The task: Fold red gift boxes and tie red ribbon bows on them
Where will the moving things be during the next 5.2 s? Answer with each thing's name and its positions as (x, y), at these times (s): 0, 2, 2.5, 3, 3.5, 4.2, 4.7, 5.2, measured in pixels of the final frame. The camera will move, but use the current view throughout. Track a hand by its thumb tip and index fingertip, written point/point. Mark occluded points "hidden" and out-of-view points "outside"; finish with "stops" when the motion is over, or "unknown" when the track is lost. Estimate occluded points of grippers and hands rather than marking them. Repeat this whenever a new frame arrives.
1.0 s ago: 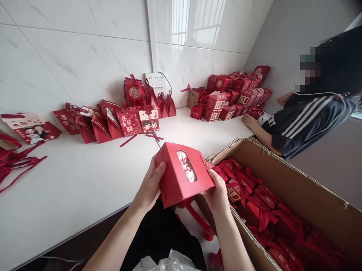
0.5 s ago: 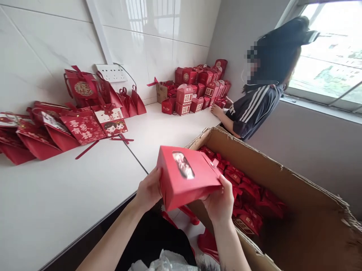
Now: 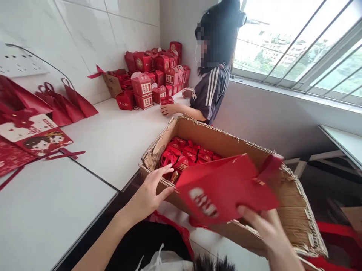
red gift box with ribbon bow and red cord handle: hidden (84, 138) (82, 142) outside outside outside outside outside
left hand: (170, 190)/(172, 171) (138, 192)/(141, 184) (96, 220)/(102, 211) (99, 246)/(106, 234) outside outside outside outside
right hand: (238, 204)/(237, 195) (131, 122)/(133, 122) (80, 144)/(87, 126) outside outside/(19, 236) (3, 240)/(30, 234) (10, 249)/(41, 245) (56, 249)/(72, 239)

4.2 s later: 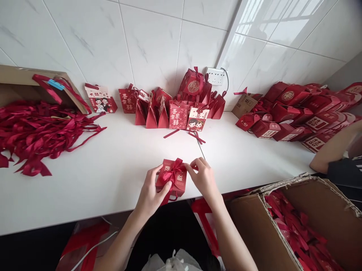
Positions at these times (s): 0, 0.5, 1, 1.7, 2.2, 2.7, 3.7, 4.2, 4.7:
red gift box with ribbon bow and red cord handle: (173, 178) (174, 177) (175, 179) (177, 180) (178, 179) (176, 179) (177, 187) (176, 184) (174, 182)
left hand: (168, 179)/(163, 165) (163, 192)/(158, 204) (170, 177)/(172, 166) (169, 180)/(156, 193) (164, 168)/(158, 177) (167, 170)/(161, 177) (171, 171)/(168, 175) (167, 177)/(165, 180) (168, 172)/(163, 178)
right hand: (187, 164)/(190, 170) (189, 171)/(192, 181) (200, 193)/(202, 194) (186, 170)/(191, 174) (188, 172)/(190, 171) (184, 175)/(193, 185) (188, 177)/(194, 186) (187, 180)/(191, 185) (161, 210)/(163, 190)

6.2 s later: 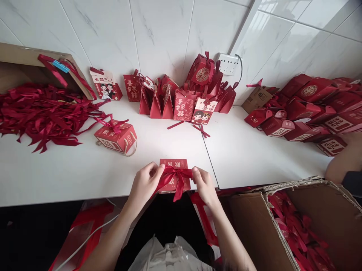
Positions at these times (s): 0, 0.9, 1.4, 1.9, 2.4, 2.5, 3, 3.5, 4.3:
left hand: (164, 164)/(154, 178) (167, 168)/(167, 163) (173, 170)/(174, 172) (175, 170)/(175, 171) (175, 168)/(177, 171) (176, 167)/(179, 169) (177, 173)/(180, 173) (170, 165)/(169, 163) (166, 168)/(162, 178)
right hand: (193, 166)/(196, 182) (187, 191)/(191, 198) (183, 199)/(185, 209) (190, 194)/(195, 202) (161, 190)/(157, 187) (164, 193)/(159, 193) (170, 202)/(164, 199) (193, 214)/(185, 196) (195, 167)/(196, 178)

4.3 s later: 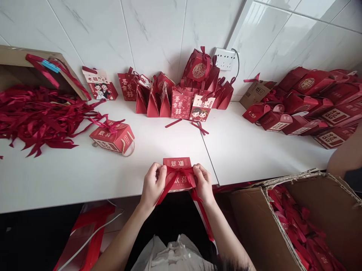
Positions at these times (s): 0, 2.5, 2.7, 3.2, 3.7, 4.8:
red gift box with ribbon bow and red cord handle: (178, 174) (332, 251) (329, 247) outside outside outside
left hand: (165, 167)/(161, 178) (280, 204)/(279, 196) outside (314, 239)/(320, 238) (286, 232)/(280, 236) (290, 238)/(283, 241)
right hand: (194, 165)/(195, 176) outside/(337, 241) outside/(328, 241) outside outside outside

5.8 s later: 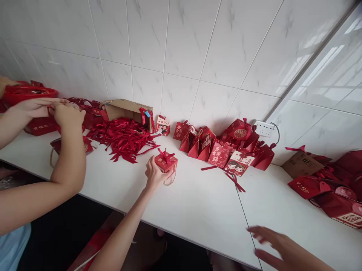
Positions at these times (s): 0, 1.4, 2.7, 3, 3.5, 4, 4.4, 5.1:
red gift box with ribbon bow and beige rope handle: (166, 163) (205, 216) (209, 217) (209, 218) (207, 217) (209, 216) (212, 218) (214, 216)
left hand: (170, 169)/(154, 154) (198, 201)/(190, 210) (208, 209)/(207, 212) (208, 209)/(207, 213) (203, 199)/(198, 202) (206, 207)/(207, 205) (208, 212)/(208, 213) (208, 202)/(209, 203)
right hand: (246, 246)/(237, 229) (221, 207)/(227, 227) (216, 241)/(209, 237) (216, 245)/(210, 246) (228, 208)/(229, 226) (207, 246)/(211, 236) (209, 238)/(203, 234) outside

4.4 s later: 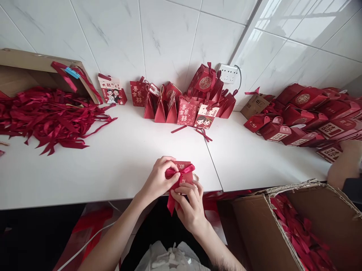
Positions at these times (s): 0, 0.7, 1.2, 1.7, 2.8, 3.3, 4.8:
red gift box with ribbon bow and beige rope handle: (181, 176) (181, 175) (177, 174) (179, 175) (185, 182) (182, 177) (181, 171)
left hand: (177, 172)/(177, 173) (175, 164)/(177, 164) (169, 190)/(175, 188) (157, 160)/(157, 159) (173, 126)/(179, 134) (177, 166)/(174, 167) (173, 164)/(175, 168)
right hand: (179, 194)/(172, 193) (174, 240)/(166, 236) (183, 174)/(184, 177) (220, 176)/(223, 187) (224, 137)/(211, 145) (190, 163)/(185, 165) (188, 163)/(188, 167)

